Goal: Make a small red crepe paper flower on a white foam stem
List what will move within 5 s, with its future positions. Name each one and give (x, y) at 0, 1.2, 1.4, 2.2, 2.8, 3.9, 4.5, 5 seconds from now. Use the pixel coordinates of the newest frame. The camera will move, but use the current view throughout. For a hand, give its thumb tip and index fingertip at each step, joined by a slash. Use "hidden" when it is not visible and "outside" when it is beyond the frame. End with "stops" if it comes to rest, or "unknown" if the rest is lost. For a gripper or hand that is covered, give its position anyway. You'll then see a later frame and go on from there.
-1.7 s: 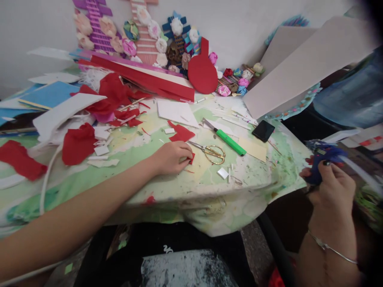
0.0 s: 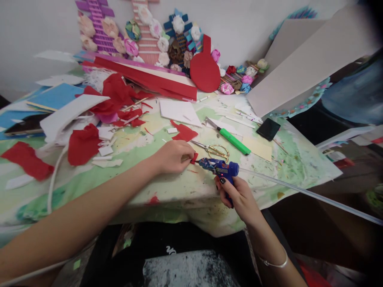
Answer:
blue hot glue gun: (224, 169) (224, 174) (237, 178) (328, 153) (305, 152) (309, 154) stops
small red crepe paper piece: (194, 158) (195, 158) (195, 158) (193, 158) (197, 160) (199, 147) (198, 146) (196, 149)
left hand: (189, 159)/(194, 163) (192, 157)/(193, 161) (192, 157)/(193, 160) (183, 158)/(197, 160) (192, 155)/(199, 159) (200, 150)/(201, 150) (196, 148)/(200, 145) (197, 149)/(198, 148)
right hand: (220, 178)/(220, 188) (222, 184)/(214, 187) (233, 188)/(224, 189) (313, 157)/(324, 160) (284, 154)/(295, 144) (199, 149)/(200, 148) (199, 147)/(200, 147) (197, 149)/(200, 135)

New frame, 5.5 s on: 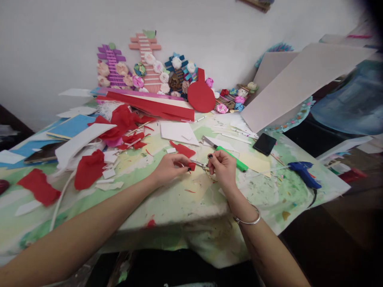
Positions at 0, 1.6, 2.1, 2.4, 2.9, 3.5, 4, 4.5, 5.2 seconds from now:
right hand: (209, 153)/(211, 161) (218, 171)/(207, 159) unknown

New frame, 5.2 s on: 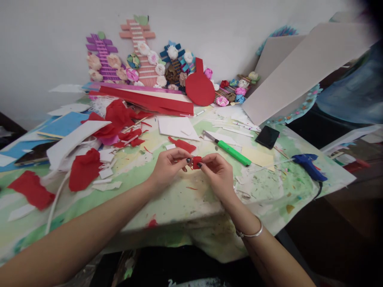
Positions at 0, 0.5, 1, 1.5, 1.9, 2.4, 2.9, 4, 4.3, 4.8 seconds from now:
left hand: (193, 160)/(192, 158) (193, 162)/(192, 159) (193, 162)/(192, 159) (194, 162)/(193, 160) (195, 164)/(195, 161) (195, 164)/(197, 163) (192, 167)/(198, 166) (193, 167)/(195, 168) (193, 166)/(195, 168) (194, 167)/(190, 165)
right hand: (200, 164)/(203, 162) (201, 163)/(204, 162) (200, 164)/(203, 162) (200, 164)/(203, 163) (199, 165)/(202, 164) (199, 165)/(203, 163) (199, 166)/(201, 164) (199, 167)/(197, 166) stops

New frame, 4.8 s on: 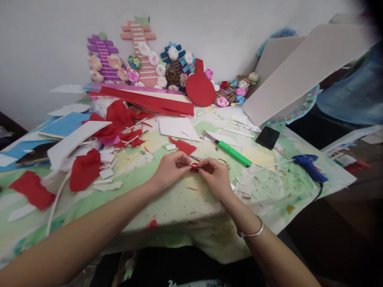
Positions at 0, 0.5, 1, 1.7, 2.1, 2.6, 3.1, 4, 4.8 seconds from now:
left hand: (194, 168)/(191, 166) (194, 168)/(194, 167) (195, 168)/(193, 167) (195, 167)/(194, 166) (196, 168)/(192, 164) (196, 170)/(195, 168) (192, 169)/(194, 168) (199, 170)/(198, 163) (197, 168)/(194, 168)

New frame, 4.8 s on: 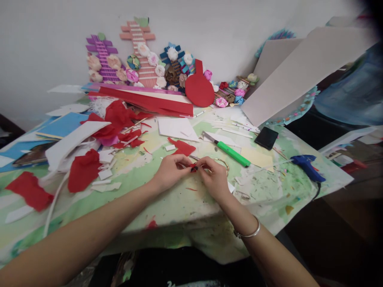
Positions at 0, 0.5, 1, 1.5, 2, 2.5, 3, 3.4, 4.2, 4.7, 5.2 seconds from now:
left hand: (196, 168)/(194, 168) (192, 167)/(194, 167) (187, 168)/(191, 171) (187, 168)/(190, 171) (189, 167)/(190, 170) (189, 167)/(192, 169) (193, 168)/(195, 168) (192, 167)/(193, 168) (192, 169)/(194, 172) (194, 170)/(193, 169) (188, 168)/(191, 169)

